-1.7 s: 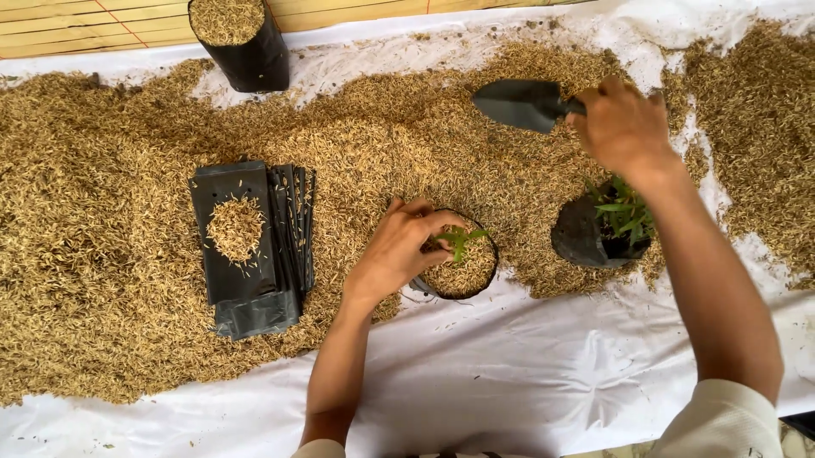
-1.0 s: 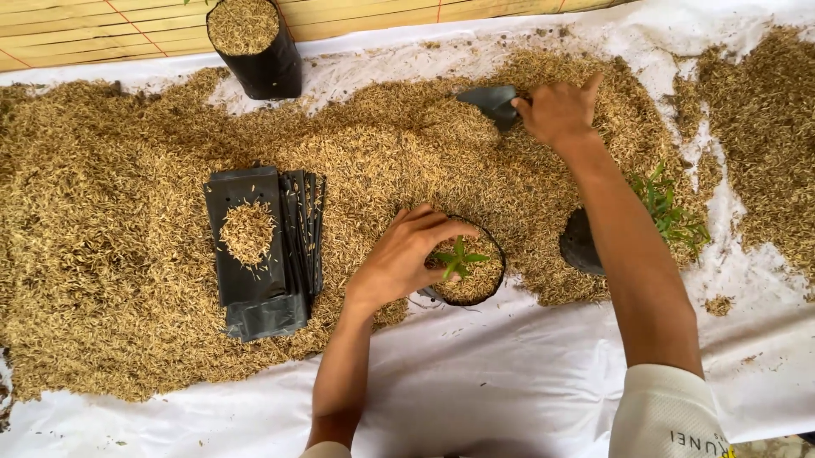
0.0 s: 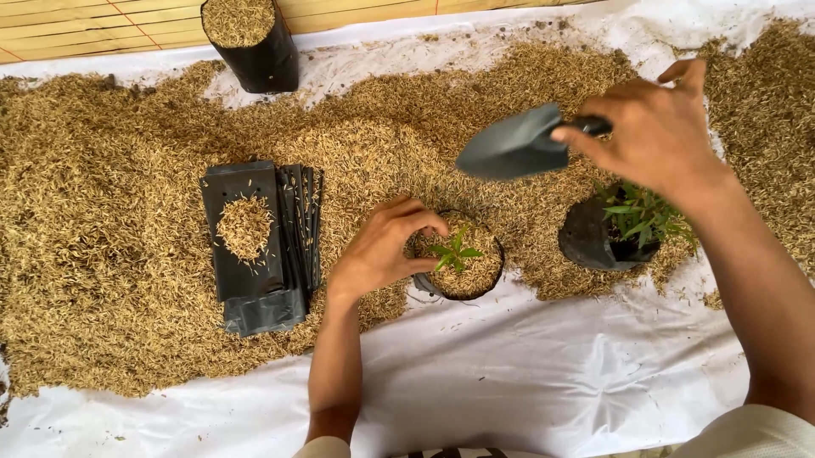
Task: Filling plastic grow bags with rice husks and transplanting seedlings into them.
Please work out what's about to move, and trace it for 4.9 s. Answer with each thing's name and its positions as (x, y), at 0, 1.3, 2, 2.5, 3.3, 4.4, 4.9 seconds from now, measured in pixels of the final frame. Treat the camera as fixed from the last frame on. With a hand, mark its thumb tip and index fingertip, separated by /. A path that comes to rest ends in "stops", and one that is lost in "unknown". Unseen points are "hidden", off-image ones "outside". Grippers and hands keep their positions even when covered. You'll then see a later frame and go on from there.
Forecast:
black garden trowel: (528, 140) (549, 164) (588, 202) (534, 107) (574, 159) (513, 225) (540, 256)
left hand: (437, 269)/(443, 235) (464, 250)/(461, 225) (461, 284)/(464, 226) (431, 256)/(438, 235) (424, 259)/(431, 224) (435, 244)/(433, 205) (436, 245)/(450, 235)
right hand: (552, 130)/(581, 113) (579, 152)/(586, 142) (626, 179)/(643, 163) (553, 99)/(583, 112) (618, 144)/(622, 147) (555, 234)/(575, 233) (575, 268)/(586, 264)

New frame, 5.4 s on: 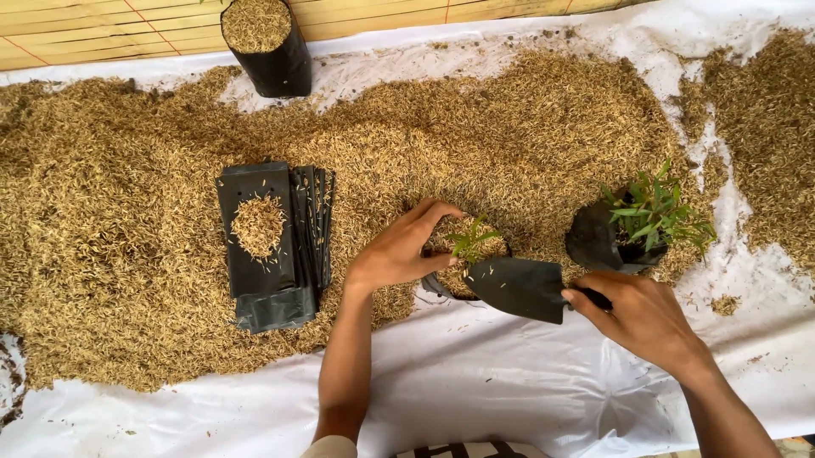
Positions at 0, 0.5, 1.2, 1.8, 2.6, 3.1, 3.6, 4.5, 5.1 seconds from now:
black garden trowel: (532, 289) (509, 288) (533, 241) (467, 218) (526, 266) (547, 302) (486, 291) (532, 272) (550, 87)
left hand: (447, 258)/(461, 214) (437, 215)/(446, 193) (432, 199)/(431, 204) (422, 193)/(426, 196) (431, 227)/(430, 186) (468, 252)/(471, 242) (445, 238)/(457, 231) (445, 228)/(449, 211) (426, 220)/(437, 209)
right hand: (573, 295)/(578, 288) (547, 295)/(557, 289) (568, 256)/(582, 249) (504, 217)/(507, 213) (560, 280)/(571, 274) (595, 315)/(603, 311) (525, 305)/(538, 300) (567, 287)/(580, 282) (575, 92)/(599, 96)

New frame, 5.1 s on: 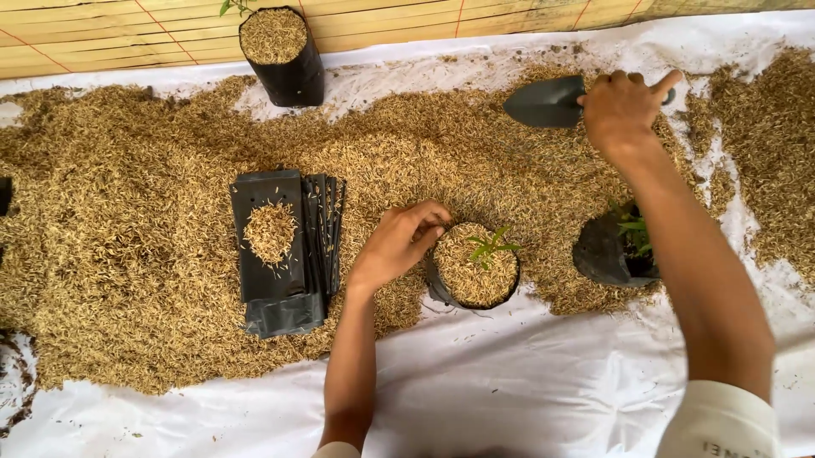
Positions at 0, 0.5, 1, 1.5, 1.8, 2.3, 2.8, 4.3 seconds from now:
black garden trowel: (560, 102) (516, 117) (565, 142) (564, 271) (546, 284) (577, 251) (545, 255) (539, 305)
left hand: (438, 229)/(449, 219) (431, 218)/(442, 206) (448, 241)/(457, 214) (461, 281)/(471, 217) (481, 295)/(484, 213) (487, 282)/(480, 212) (466, 286)/(479, 214) (467, 257)/(474, 220)
right hand: (585, 108)/(609, 112) (537, 115)/(553, 130) (588, 139)/(603, 133) (589, 263)/(618, 268) (567, 275)/(604, 283) (600, 244)/(636, 245) (576, 258)/(605, 261) (572, 314)/(593, 312)

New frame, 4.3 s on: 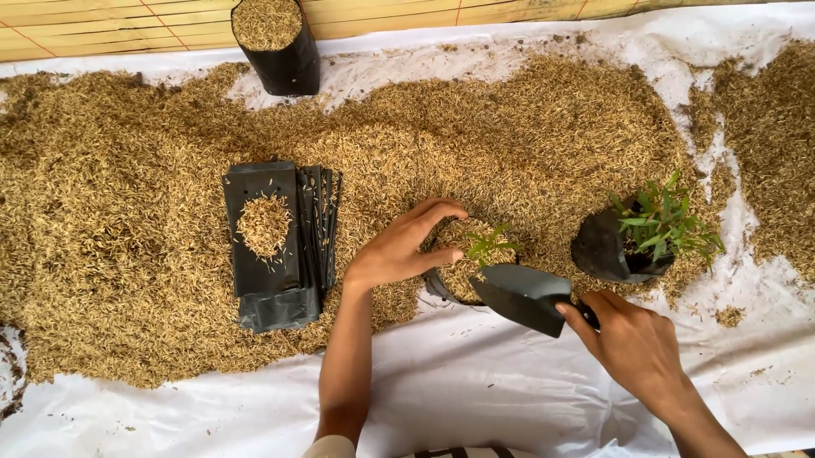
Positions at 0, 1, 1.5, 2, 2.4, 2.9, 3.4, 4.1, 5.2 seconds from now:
black garden trowel: (535, 299) (519, 249) (538, 261) (533, 306) (497, 301) (503, 308) (543, 292) (515, 234) (445, 229)
left hand: (463, 252)/(470, 213) (418, 186)/(454, 186) (439, 204)/(468, 195) (439, 204)/(465, 195) (442, 203)/(466, 194) (443, 206)/(466, 197) (444, 208)/(466, 196) (430, 186)/(445, 164) (343, 168)/(364, 138)
right hand: (568, 309)/(590, 306) (544, 260)/(566, 261) (569, 273)/(588, 275) (565, 313)/(584, 313) (526, 317)/(546, 315) (534, 321)/(557, 324) (570, 307)/(593, 313) (541, 246)/(559, 250) (479, 219)/(482, 211)

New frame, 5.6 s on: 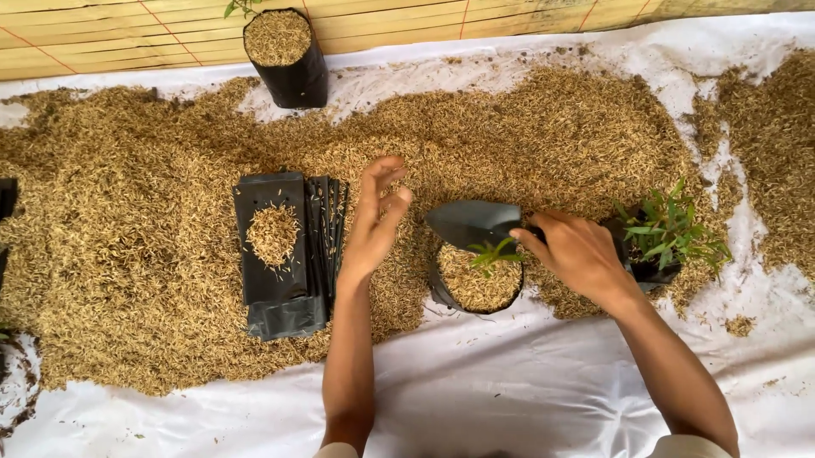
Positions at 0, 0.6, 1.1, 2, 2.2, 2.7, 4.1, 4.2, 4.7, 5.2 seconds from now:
black garden trowel: (489, 224) (541, 270) (548, 306) (511, 317) (526, 318) (568, 280) (502, 63) (508, 42) (460, 91) (509, 50)
left hand: (409, 189)/(402, 156) (467, 270)/(467, 196) (457, 233)/(451, 183) (456, 235)/(450, 185) (456, 233)/(449, 185) (454, 235)/(450, 190) (465, 233)/(465, 210) stops
right hand: (522, 231)/(534, 237) (562, 289)/(581, 310) (573, 327)/(590, 332) (538, 329)/(559, 337) (553, 334)/(574, 336) (596, 298)/(622, 310) (524, 45)/(525, 33) (532, 32)/(537, 22) (472, 92)/(480, 95) (532, 42)/(549, 50)

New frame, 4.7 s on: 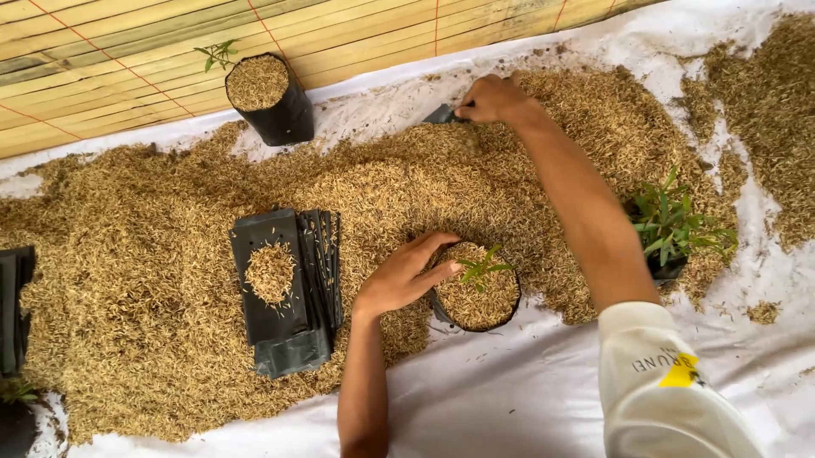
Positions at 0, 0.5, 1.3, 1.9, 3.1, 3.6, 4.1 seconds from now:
black garden trowel: (443, 116) (486, 71) (358, 121) (523, 62) (535, 176) (535, 183) (535, 183)
black grow bag with husks and one seedling: (475, 288) (475, 288) (475, 288) (475, 288) (475, 288) (477, 295) (449, 290)
left hand: (455, 262)/(458, 237) (457, 266)/(460, 238) (448, 260)/(453, 234) (451, 265)/(457, 237) (428, 220)/(445, 205) (467, 360)/(439, 255) (464, 340)/(397, 256)
right hand: (456, 114)/(465, 116) (509, 60)/(528, 65) (373, 113)/(394, 120) (554, 57)/(555, 52) (580, 245)/(553, 198) (513, 334)/(522, 287) (500, 322)/(507, 273)

